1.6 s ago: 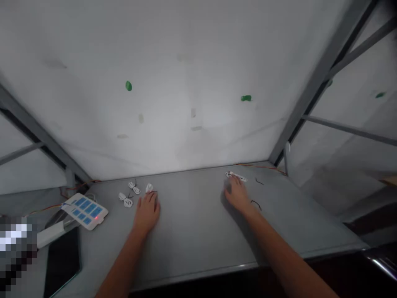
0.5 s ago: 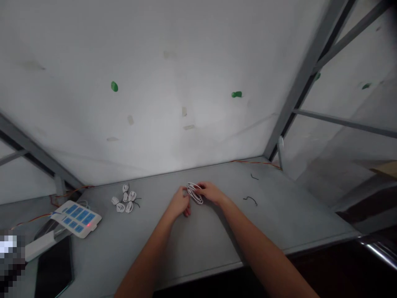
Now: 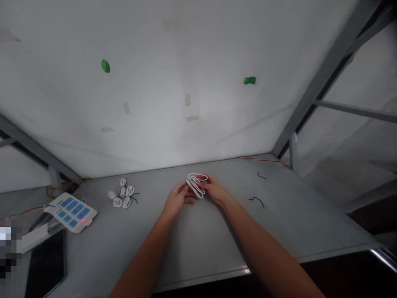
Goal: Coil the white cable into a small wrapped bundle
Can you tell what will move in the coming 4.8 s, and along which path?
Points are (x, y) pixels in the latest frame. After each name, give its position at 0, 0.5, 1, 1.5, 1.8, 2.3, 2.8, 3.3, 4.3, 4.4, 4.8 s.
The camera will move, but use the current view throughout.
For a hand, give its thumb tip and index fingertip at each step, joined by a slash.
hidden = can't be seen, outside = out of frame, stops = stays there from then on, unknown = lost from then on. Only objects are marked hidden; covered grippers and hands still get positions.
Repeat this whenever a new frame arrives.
white cable: (196, 185) (195, 186) (192, 188) (188, 192) (191, 192) (191, 194) (192, 187) (193, 185) (188, 205) (187, 204) (189, 188)
left hand: (190, 185)/(191, 184) (191, 184)/(193, 183) (191, 185)/(191, 184) (186, 183)/(187, 183) (188, 185)/(188, 181) (192, 189)/(192, 182) (190, 187)/(186, 185) (176, 180)/(176, 178) unknown
right hand: (197, 184)/(196, 179) (194, 186)/(194, 180) (197, 179)/(195, 183) (196, 183)/(196, 181) (194, 187)/(195, 184) (192, 187)/(194, 186) (188, 194)/(193, 184) (195, 186)/(198, 183) (258, 155)/(261, 159) (247, 154)/(248, 157) (225, 162)/(225, 160)

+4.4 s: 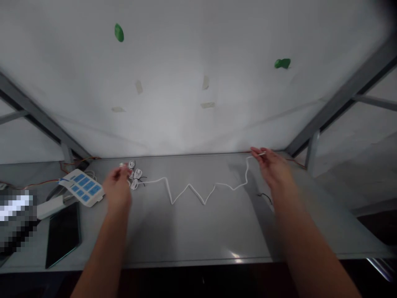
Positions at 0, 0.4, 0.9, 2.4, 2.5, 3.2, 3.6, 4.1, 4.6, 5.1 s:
white cable: (195, 192) (197, 177) (195, 176) (198, 172) (198, 173) (190, 182) (184, 184) (187, 179) (191, 171) (182, 173)
left hand: (125, 164)/(127, 169) (143, 157)/(143, 157) unknown
right hand: (263, 148)/(264, 152) (237, 155)/(237, 153) (282, 155)/(289, 164) (245, 155)/(248, 159) (243, 155)/(246, 159) (209, 172)/(208, 171) (186, 198)/(192, 192) (189, 192)/(192, 193) (192, 186)/(193, 187) (197, 184)/(196, 186)

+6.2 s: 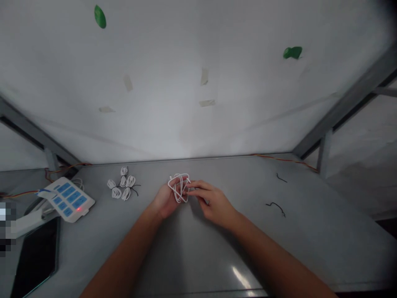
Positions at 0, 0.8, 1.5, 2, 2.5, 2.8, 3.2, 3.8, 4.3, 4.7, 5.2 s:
white cable: (180, 187) (182, 184) (185, 190) (190, 188) (192, 189) (193, 182) (194, 189) (194, 185) (195, 184) (195, 184) (187, 181)
black twist tie: (277, 205) (277, 205) (277, 205) (277, 205) (277, 205) (277, 205) (277, 205) (244, 191) (222, 191) (204, 191) (181, 191)
left hand: (183, 176)/(187, 179) (189, 182)/(188, 179) (188, 177)/(192, 180) (199, 191)/(196, 187) (195, 194)/(193, 190) (192, 182)/(193, 181) (193, 182)/(195, 185) (190, 182)/(193, 181) (191, 183)/(196, 181) (190, 181)/(194, 181) (182, 177)/(185, 178)
right hand: (199, 197)/(184, 197) (203, 181)/(201, 180) (192, 201)/(184, 204) (191, 190)/(194, 176) (189, 191)/(189, 185) (198, 181)/(202, 183) (219, 191)/(218, 185) (245, 193)/(250, 196) (194, 186)/(196, 186) (191, 192)/(188, 189) (180, 194)/(185, 207)

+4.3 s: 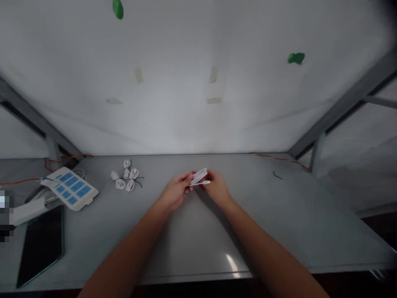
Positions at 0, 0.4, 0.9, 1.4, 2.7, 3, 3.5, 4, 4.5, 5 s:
white cable: (198, 177) (198, 177) (190, 175) (190, 176) (188, 182) (188, 183) (193, 187) (193, 182) (196, 177) (196, 179)
black twist tie: (224, 185) (207, 185) (185, 184) (183, 174) (189, 178) (189, 178) (193, 179) (197, 180) stops
left hand: (196, 176)/(199, 174) (194, 174)/(197, 175) (185, 171)/(188, 172) (186, 174)/(189, 176) (190, 179)/(193, 183) (190, 180)/(194, 184) (192, 184)/(196, 187) (198, 187)/(196, 184) (199, 180)/(199, 178) (200, 178)/(201, 175)
right hand: (198, 179)/(199, 179) (195, 185)/(192, 182) (184, 186)/(188, 198) (192, 187)/(186, 185) (195, 189)/(193, 191) (196, 188)/(194, 189) (198, 187)/(194, 187) (199, 180)/(199, 181) (200, 174)/(201, 177) (202, 175)/(201, 177)

